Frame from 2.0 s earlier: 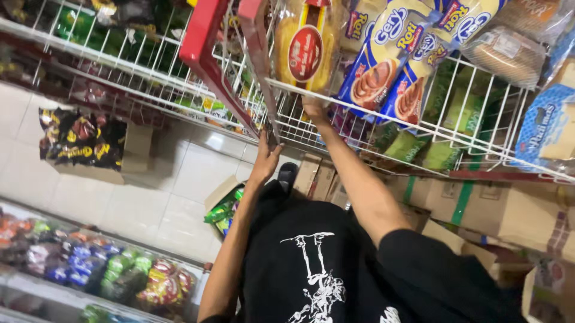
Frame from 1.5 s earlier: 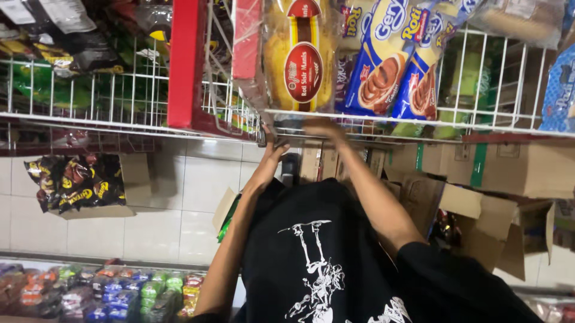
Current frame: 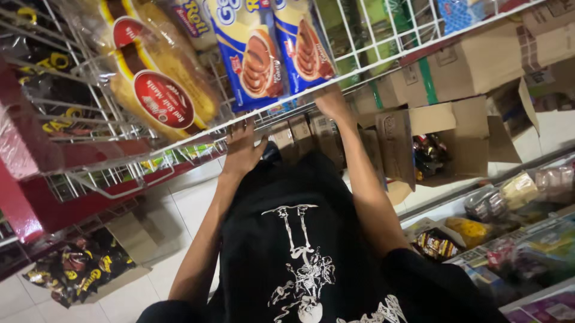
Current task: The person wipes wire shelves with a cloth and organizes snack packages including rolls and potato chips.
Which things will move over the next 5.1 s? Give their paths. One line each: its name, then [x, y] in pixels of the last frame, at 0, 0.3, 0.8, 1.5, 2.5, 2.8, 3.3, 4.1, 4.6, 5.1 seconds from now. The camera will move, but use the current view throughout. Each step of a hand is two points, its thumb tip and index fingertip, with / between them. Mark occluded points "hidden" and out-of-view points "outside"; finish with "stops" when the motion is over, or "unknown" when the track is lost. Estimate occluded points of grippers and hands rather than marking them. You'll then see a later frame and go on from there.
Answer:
blue and white checked cloth: hidden [290, 107] [306, 110] [312, 125] outside outside outside [370, 17] outside outside
left hand: [267, 138]/[251, 115] [275, 148]/[270, 117] [272, 154]/[264, 124] [277, 156]/[261, 131] [386, 12]/outside [385, 13]/outside [387, 39]/[380, 5] [395, 51]/outside [407, 51]/outside [428, 42]/outside
right hand: [309, 83]/[309, 72] [299, 97]/[299, 88] [320, 87]/[313, 83] [323, 106]/[319, 100] [368, 39]/[349, 22] [372, 24]/[355, 9] [373, 39]/[358, 4] [388, 39]/[388, 20] [389, 37]/[393, 1] outside

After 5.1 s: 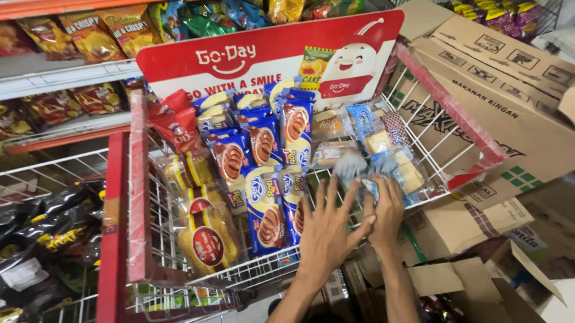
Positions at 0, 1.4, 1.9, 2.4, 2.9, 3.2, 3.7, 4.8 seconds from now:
blue and white checked cloth: [361, 170] [344, 205] [345, 207] [343, 200] [345, 196] [338, 198] [340, 199] [361, 259]
left hand: [372, 218]/[355, 177] [366, 207]/[342, 193] [361, 204]/[339, 197] [361, 201]/[341, 199] [354, 200]/[333, 193] [355, 200]/[333, 193] [353, 206]/[331, 193] [304, 287]/[297, 273]
right hand: [369, 191]/[370, 177] [354, 217]/[358, 215] [343, 220]/[352, 227] [339, 214]/[348, 217] [347, 199]/[355, 207] [345, 209]/[343, 206] [340, 203]/[346, 208] [368, 257]/[370, 251]

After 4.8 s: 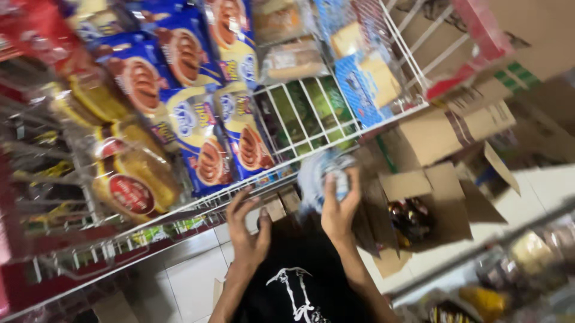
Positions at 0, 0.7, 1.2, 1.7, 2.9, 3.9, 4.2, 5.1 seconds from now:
blue and white checked cloth: [322, 178] [406, 147] [368, 137] [337, 175] [207, 214] [198, 217] [211, 208] [221, 205]
left hand: [264, 209]/[255, 197] [268, 236]/[270, 230] [326, 223]/[330, 215] [360, 242]/[361, 230] [221, 255]/[219, 249] [213, 232]/[191, 211] [230, 220]/[208, 208] [233, 197]/[237, 198]
right hand: [329, 175]/[333, 168] [408, 158]/[433, 158] [364, 138]/[392, 130] [341, 179]/[350, 161] [208, 231]/[211, 210] [220, 227]/[210, 214] [242, 219]/[236, 209] [333, 219]/[327, 211]

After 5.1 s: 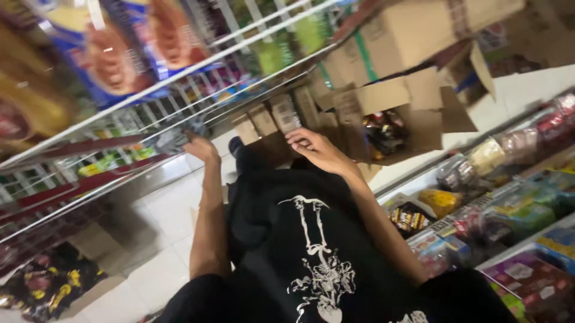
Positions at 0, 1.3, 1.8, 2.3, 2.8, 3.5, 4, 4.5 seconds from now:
blue and white checked cloth: [178, 136] [344, 57] [337, 67] [320, 70] [319, 92] [263, 182] [188, 120] [182, 131]
left hand: [191, 126]/[197, 128] [337, 177]/[318, 166] [325, 194]/[314, 187] [323, 178]/[318, 169] [326, 173]/[314, 164] [272, 184]/[239, 178] [240, 206]/[215, 209] [216, 192]/[206, 188]
right hand: [294, 146]/[289, 137] [336, 65]/[365, 35] [331, 69]/[335, 49] [328, 64]/[331, 41] [333, 102]/[322, 87] [285, 185]/[254, 137] [193, 126]/[191, 114] [193, 130]/[182, 123]

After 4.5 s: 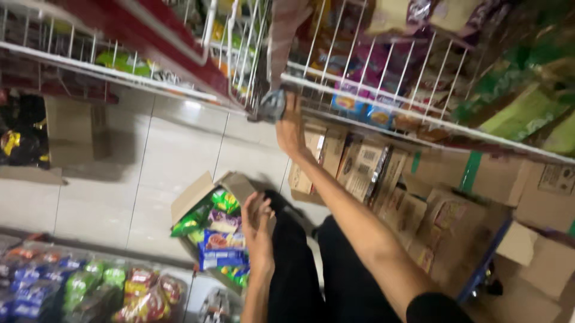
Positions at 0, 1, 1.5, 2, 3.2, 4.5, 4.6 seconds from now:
blue and white checked cloth: [273, 105] [417, 141] [435, 145] [463, 169] [425, 142] [429, 155] [429, 158]
left hand: [265, 212]/[255, 195] [324, 217]/[318, 204] [420, 212]/[413, 198] [438, 246]/[431, 234] [342, 236]/[339, 225] [355, 230]/[351, 220] [352, 231]/[349, 221]
right hand: [284, 113]/[282, 97] [425, 158]/[421, 141] [439, 159]/[440, 156] [474, 169]/[475, 165] [414, 148]/[416, 136] [433, 152]/[430, 149] [430, 156]/[426, 152]

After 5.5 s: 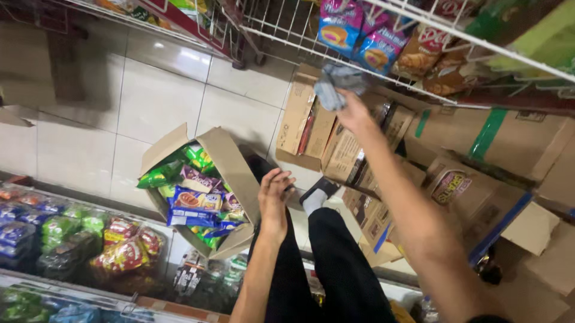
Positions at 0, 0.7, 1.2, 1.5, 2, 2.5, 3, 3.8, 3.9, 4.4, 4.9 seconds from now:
blue and white checked cloth: [337, 85] [326, 160] [261, 296] outside outside hidden hidden hidden hidden hidden hidden
left hand: [278, 178]/[280, 170] [266, 188]/[269, 177] [246, 289]/[245, 280] outside outside outside unknown
right hand: [339, 89]/[334, 85] [338, 167]/[329, 161] [263, 302]/[260, 280] [303, 280]/[295, 224] outside unknown

